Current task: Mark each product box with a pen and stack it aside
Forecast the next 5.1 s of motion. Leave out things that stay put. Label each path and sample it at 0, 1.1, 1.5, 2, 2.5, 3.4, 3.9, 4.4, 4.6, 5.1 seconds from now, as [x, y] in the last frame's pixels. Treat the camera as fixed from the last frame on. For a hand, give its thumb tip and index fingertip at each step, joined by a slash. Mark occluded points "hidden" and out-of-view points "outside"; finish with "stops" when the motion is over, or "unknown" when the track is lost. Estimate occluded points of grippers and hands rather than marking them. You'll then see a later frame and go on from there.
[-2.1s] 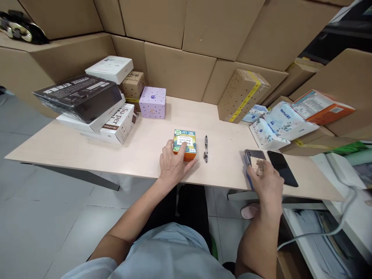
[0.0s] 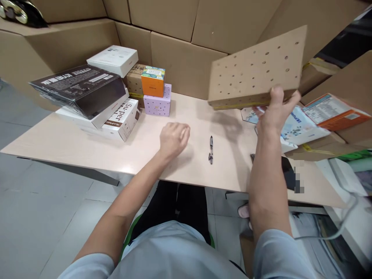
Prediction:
dotted brown carton with yellow tape: [257, 71] [188, 123] [204, 131] [204, 126] [209, 137] [206, 136] [206, 136] [203, 134] stops
black pen: [211, 150] [225, 129] hidden hidden hidden [247, 131] [274, 117] [243, 124] [240, 123] [239, 122]
left hand: [188, 128]/[186, 128] [162, 128]/[159, 114] [176, 142]/[173, 120] [174, 144]/[174, 132] [165, 137]/[171, 135] [175, 138]/[174, 128] [189, 160]/[189, 144] [197, 154]/[199, 142] stops
right hand: [239, 97]/[244, 93] [223, 134]/[224, 135] [225, 136]/[228, 138] [231, 132]/[231, 136] unknown

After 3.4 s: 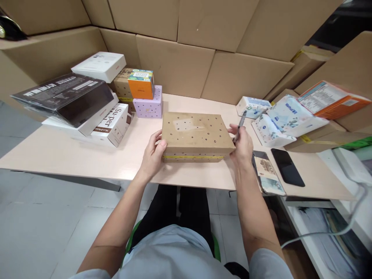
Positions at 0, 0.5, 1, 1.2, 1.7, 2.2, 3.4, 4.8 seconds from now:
smartphone in clear case: [268, 172] [268, 172] [268, 172] [268, 172] [268, 172] [268, 172] [268, 172] [291, 168]
dotted brown carton with yellow tape: [196, 136] [193, 136] [188, 132] [188, 132] [188, 132] [189, 132] [195, 135] [195, 138]
black pen: [239, 127] [259, 111] [230, 121] [227, 120] [226, 120] [226, 120] [226, 158] hidden
left hand: [164, 140]/[164, 130] [181, 161]/[179, 145] [189, 155]/[189, 143] stops
right hand: [242, 123]/[232, 126] [260, 106]/[242, 105] [209, 118]/[211, 122] [206, 119]/[209, 126] [203, 121]/[206, 129] [204, 122]/[206, 130] [227, 150]/[220, 145] [316, 168]/[278, 145]

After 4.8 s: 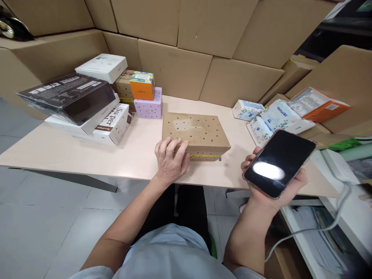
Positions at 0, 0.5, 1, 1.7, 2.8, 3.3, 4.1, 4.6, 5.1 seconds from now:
smartphone in clear case: [280, 164] [196, 161] [199, 156] [209, 157] [240, 152] [247, 159] stops
dotted brown carton with yellow tape: [194, 136] [195, 133] [195, 133] [195, 133] [184, 100] stops
small orange box with floral top: [317, 105] [317, 105] [317, 105] [317, 105] [317, 105] [317, 103] [195, 132] [187, 136] [188, 132]
left hand: [186, 154]/[187, 142] [183, 158]/[183, 144] [183, 158]/[185, 144] [187, 157]/[188, 143] [176, 107]/[179, 99] [186, 140]/[191, 135] [176, 143]/[179, 140] [179, 135]/[181, 138] [177, 144]/[180, 130]
right hand: [301, 164]/[269, 144] [211, 150]/[184, 146] [213, 147]/[188, 144] [227, 148]/[199, 141] [237, 156]/[240, 150] [307, 109]/[360, 99] [192, 146]/[205, 128] [195, 129]/[191, 135] [194, 137]/[194, 125]

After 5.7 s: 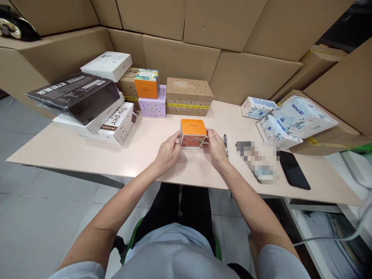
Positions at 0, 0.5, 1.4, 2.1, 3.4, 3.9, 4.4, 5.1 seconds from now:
smartphone in clear case: [256, 160] [256, 160] [256, 160] [252, 156] [198, 170] [192, 165] [199, 163] [245, 161]
small orange box with floral top: [193, 133] [194, 133] [192, 141] [192, 140] [191, 130] [191, 130] [191, 130] [188, 139]
left hand: [177, 144]/[185, 130] [179, 142]/[184, 135] [187, 146]/[186, 138] [188, 147]/[186, 138] unknown
right hand: [208, 129]/[201, 130] [206, 136]/[204, 130] [205, 136]/[203, 142] [245, 161]/[258, 151] [214, 158]/[185, 154] [206, 156]/[182, 153] [215, 156]/[191, 148] [234, 163]/[256, 152]

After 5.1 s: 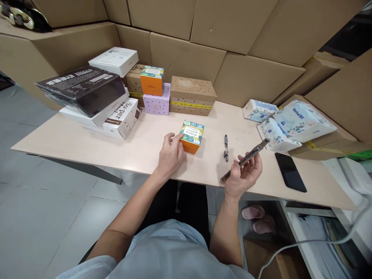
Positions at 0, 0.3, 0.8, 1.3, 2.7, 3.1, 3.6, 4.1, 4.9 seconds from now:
smartphone in clear case: [245, 160] [247, 160] [230, 166] [205, 160] [205, 161] [256, 154] [258, 157] [262, 164] [262, 164]
small orange box with floral top: [191, 136] [192, 135] [194, 137] [195, 127] [195, 127] [196, 138] [162, 126] [150, 113] [150, 113]
white and blue tissue pack: [303, 122] [303, 122] [303, 122] [303, 122] [303, 122] [303, 122] [303, 122] [303, 122] [257, 105]
left hand: [182, 144]/[183, 136] [198, 151]/[189, 135] [194, 152]/[187, 136] [188, 150]/[190, 146] [190, 150]/[191, 143] [202, 153]/[195, 139] [172, 138]/[169, 124] [171, 128]/[165, 111] [185, 142]/[188, 140]
right hand: [234, 162]/[256, 152] [234, 162]/[253, 151] [237, 160]/[212, 151] [212, 152]/[189, 147] [214, 152]/[189, 146] [246, 160]/[251, 151] [249, 162]/[254, 158] [286, 140]/[327, 132] [260, 122]/[282, 109]

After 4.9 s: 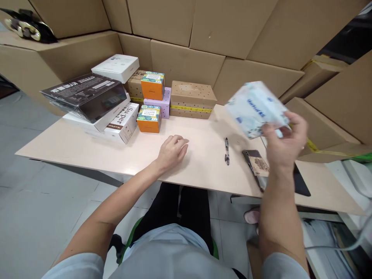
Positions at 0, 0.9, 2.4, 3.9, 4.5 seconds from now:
black pen: [227, 151] hidden [227, 156] [250, 135] [231, 136]
white and blue tissue pack: [257, 109] [195, 141] [200, 139] [203, 148] [199, 147]
right hand: [260, 126]/[281, 112] [212, 143]/[209, 137] [227, 135]/[225, 138] [233, 128]/[232, 130] [211, 134]/[211, 140]

